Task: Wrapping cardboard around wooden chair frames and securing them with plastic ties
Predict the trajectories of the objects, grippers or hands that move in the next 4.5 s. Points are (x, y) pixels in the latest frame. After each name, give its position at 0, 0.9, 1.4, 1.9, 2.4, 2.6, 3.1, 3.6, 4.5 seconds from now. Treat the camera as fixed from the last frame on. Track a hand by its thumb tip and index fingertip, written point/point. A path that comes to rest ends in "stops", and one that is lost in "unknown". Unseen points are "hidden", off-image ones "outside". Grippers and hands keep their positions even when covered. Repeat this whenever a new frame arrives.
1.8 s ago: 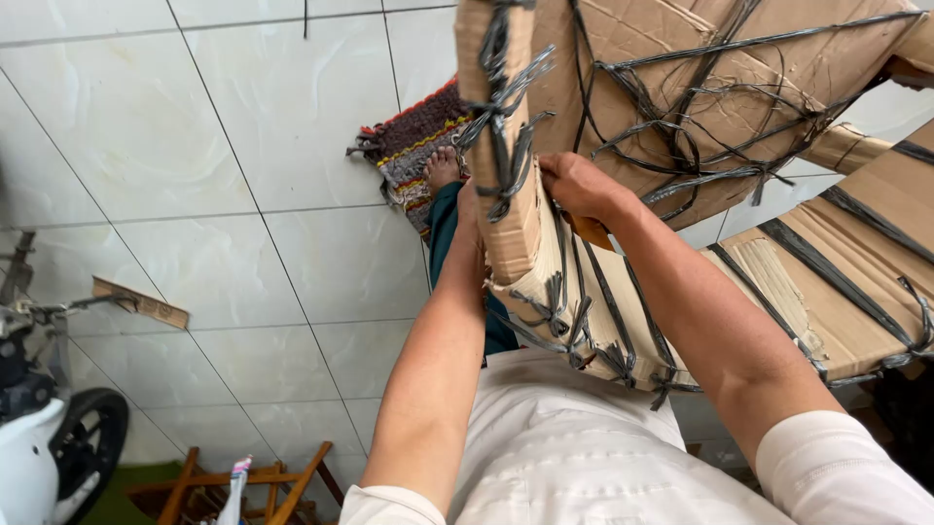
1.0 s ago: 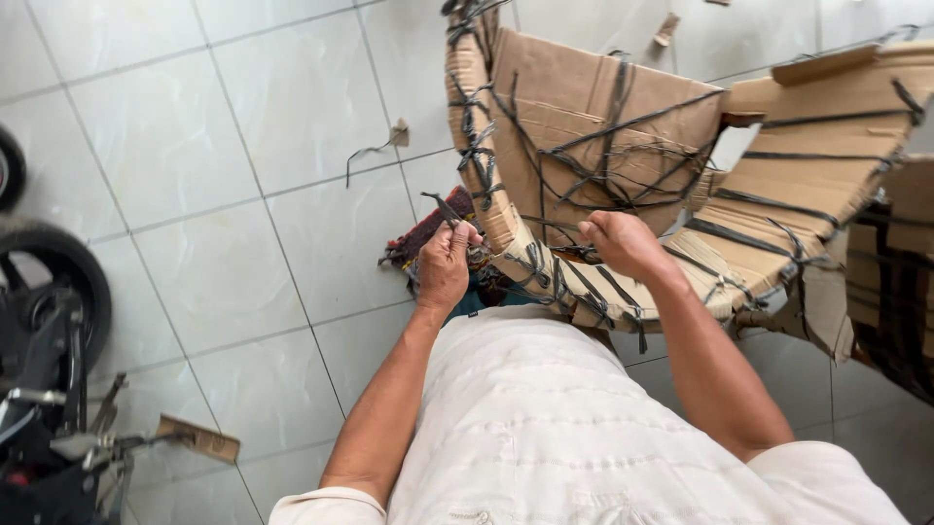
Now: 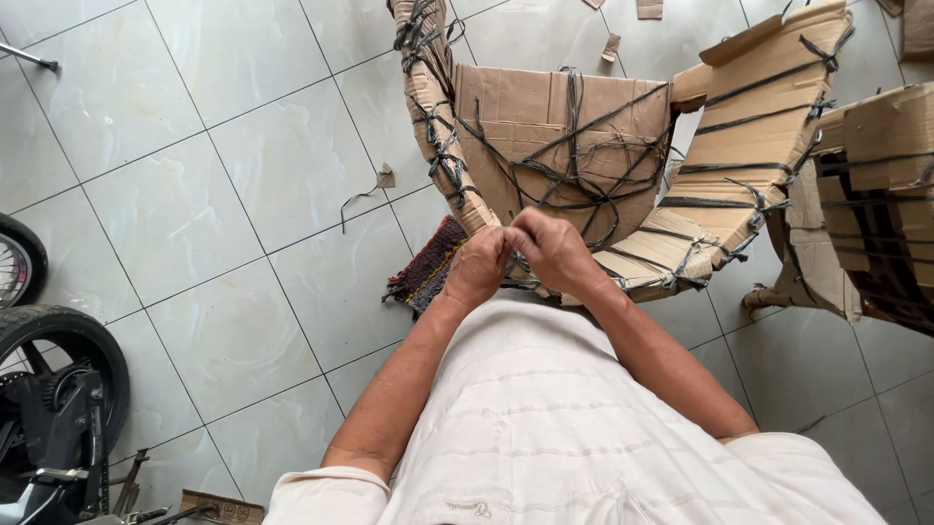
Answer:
black plastic tie strip: (506, 241) (504, 215) (496, 222) (478, 221) (478, 224) (478, 224) (475, 221) (478, 230) (514, 215)
left hand: (513, 238)/(510, 247) (494, 227)/(498, 232) (490, 222)/(494, 223) (470, 200)/(476, 217) (467, 197)/(469, 202) (460, 215)/(464, 209) (483, 235)/(475, 237) (480, 235)/(473, 233) (478, 204)/(485, 218)
right hand: (506, 230)/(512, 233) (536, 183)/(531, 192) (512, 224)/(499, 187) (481, 230)/(482, 211) (484, 232)/(482, 235) (482, 230)/(486, 236) (481, 224)/(483, 230) (482, 223)/(481, 227) (567, 196)/(576, 214)

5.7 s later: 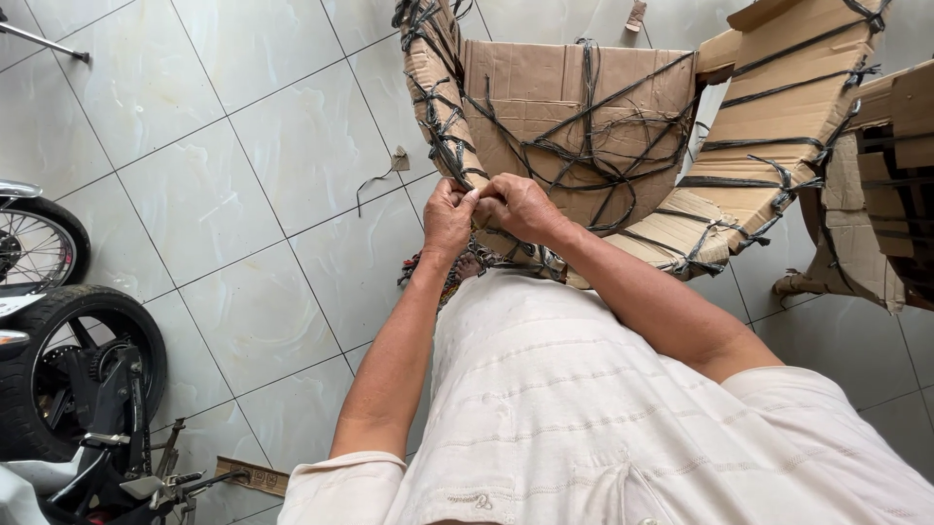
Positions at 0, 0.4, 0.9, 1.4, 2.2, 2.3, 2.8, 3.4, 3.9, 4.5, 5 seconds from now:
left hand: (474, 190)/(471, 189) (477, 203)/(456, 174) (478, 209)/(464, 177) (471, 213)/(469, 186) (481, 213)/(475, 213) (480, 213)/(473, 213) (443, 230)/(441, 234) (434, 258)/(449, 275) (490, 204)/(466, 204) stops
right hand: (479, 204)/(482, 201) (482, 195)/(486, 193) (482, 200)/(474, 195) (482, 207)/(486, 207) (483, 206)/(483, 208) (482, 198)/(487, 201) (539, 183)/(541, 189) (597, 222)/(592, 221) (637, 173)/(630, 170) (589, 201)/(583, 202) (562, 198)/(555, 198)

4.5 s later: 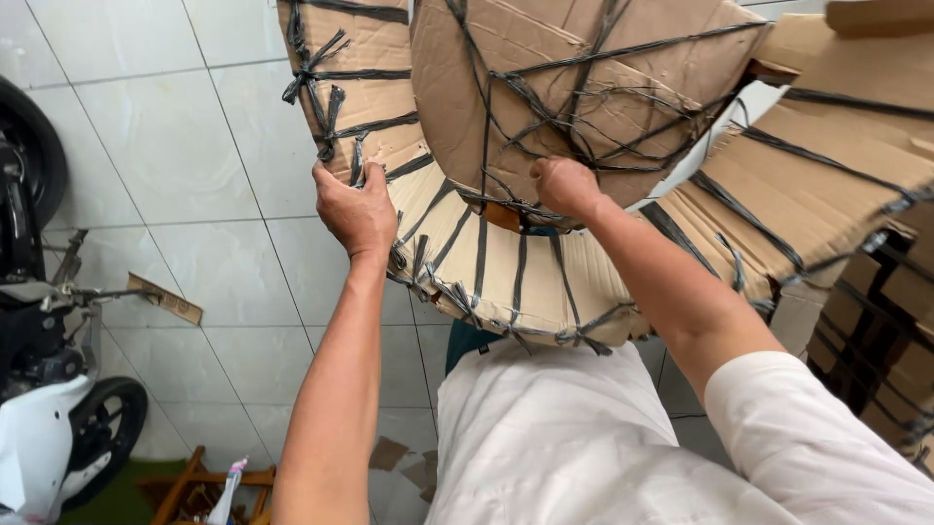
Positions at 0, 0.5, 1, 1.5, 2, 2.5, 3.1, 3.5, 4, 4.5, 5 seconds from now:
black plastic tie strip: hidden (509, 174) (516, 194) (532, 182) (675, 164) (542, 251) (586, 253) (674, 188) (503, 215) (525, 209) (555, 207)
left hand: (372, 165)/(331, 161) (368, 169)/(330, 162) (369, 165)/(333, 160) (373, 164)/(337, 152) (373, 163)/(336, 156) (544, 260)/(548, 246) (505, 265)/(505, 275) (428, 315)/(430, 307) (445, 349)/(452, 354) (494, 359)/(499, 359) (510, 340)/(516, 340)
right hand: (539, 179)/(534, 176) (506, 166)/(501, 160) (526, 184)/(526, 180) (528, 155)/(527, 177) (798, 27)/outside (543, 236)/(546, 239) (677, 247)/(666, 252) (736, 185)/(739, 203) (517, 215)/(522, 213) (556, 166)/(558, 164) (593, 194)/(594, 196)

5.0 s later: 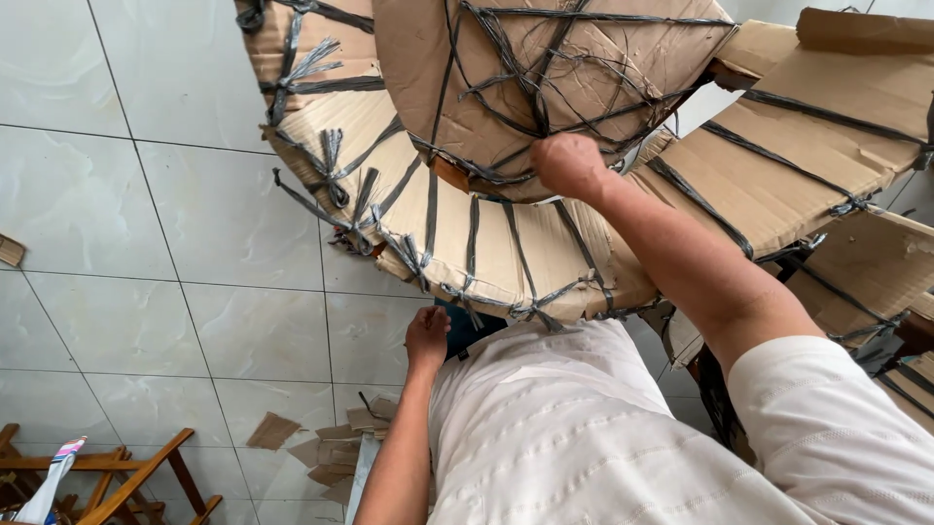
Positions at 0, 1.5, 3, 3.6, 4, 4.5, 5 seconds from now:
black plastic tie strip: (504, 172) (484, 229) (503, 300) (476, 327) (489, 322) (502, 303) (490, 299)
left hand: (438, 311)/(444, 311) (471, 259)/(476, 265) (492, 318)/(488, 303) (494, 320)/(499, 315) (490, 331)/(494, 321) (490, 312)/(495, 312) (475, 303)/(487, 318)
right hand: (545, 164)/(545, 167) (512, 188)/(513, 189) (522, 285)/(527, 289) (469, 342)/(466, 333) (499, 303)/(503, 304) (515, 306)/(492, 287) (506, 298)/(509, 286)

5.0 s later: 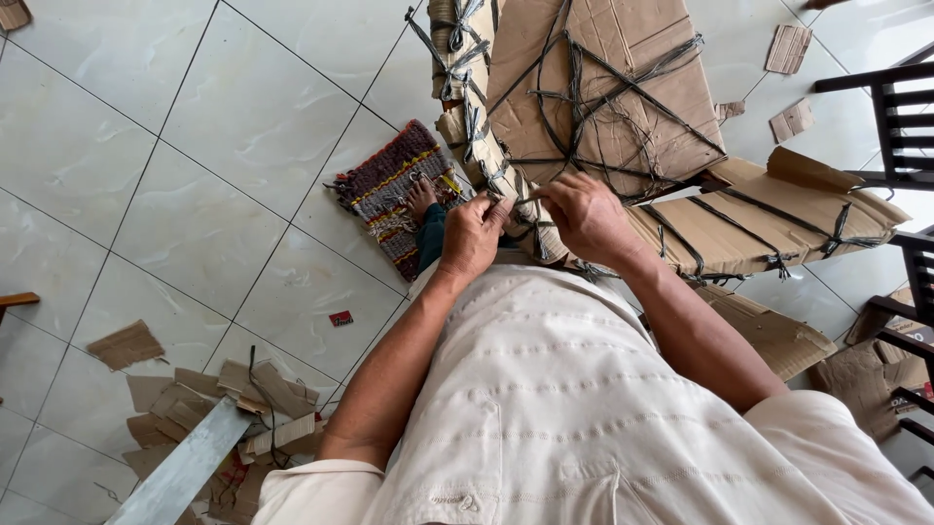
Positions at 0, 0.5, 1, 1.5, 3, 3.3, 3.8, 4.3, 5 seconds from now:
black plastic tie strip: (520, 201) (504, 207) (494, 216) (501, 214) (515, 193) (513, 192) (517, 191) (508, 181) (505, 175)
left hand: (508, 196)/(505, 221) (500, 189)/(506, 217) (481, 179)/(485, 202) (510, 220)/(489, 222) (520, 195)/(513, 197) (520, 199)/(516, 201) (512, 191)/(509, 192) (503, 183)/(504, 180) (503, 205)/(491, 185)
right hand: (536, 200)/(537, 201) (507, 212)/(504, 187) (499, 218)/(509, 223) (509, 215)/(508, 219) (512, 203)/(523, 201) (527, 167)/(514, 158) (522, 187)/(521, 185) (509, 198)/(515, 195) (510, 190)/(509, 186)

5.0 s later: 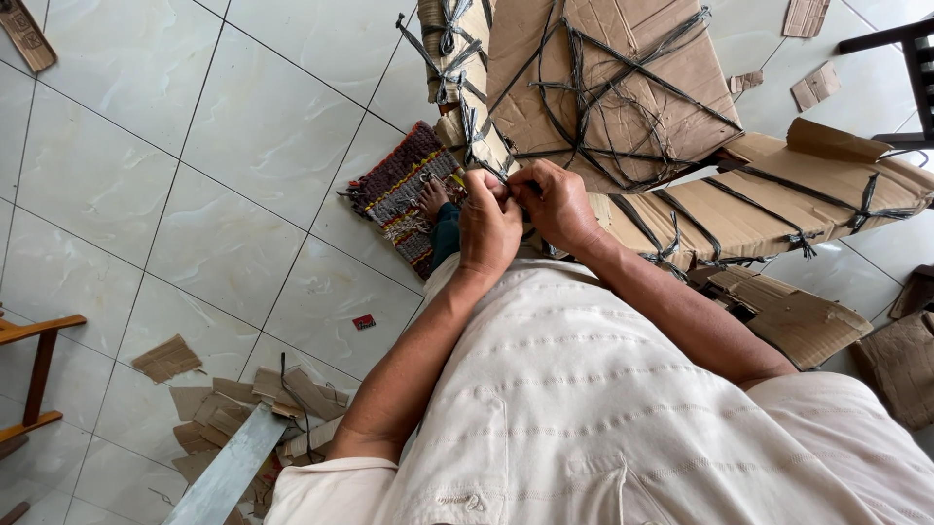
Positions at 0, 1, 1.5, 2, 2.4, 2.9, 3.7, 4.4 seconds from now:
black plastic tie strip: (501, 179) (511, 186) (513, 196) (514, 193) (514, 195) (532, 205) stops
left hand: (509, 204)/(495, 185) (505, 204)/(503, 185) (517, 207)/(513, 200) (515, 204)/(508, 202) (507, 214)/(501, 217) (469, 210)/(464, 206) (546, 141)/(529, 158) (535, 135)/(533, 138)
right hand: (514, 189)/(512, 185) (517, 193)/(516, 201) (515, 198)/(517, 205) (515, 200)/(517, 204) (523, 188)/(523, 181) (586, 176)/(581, 168) (696, 205)/(690, 196) (611, 149)/(603, 149)

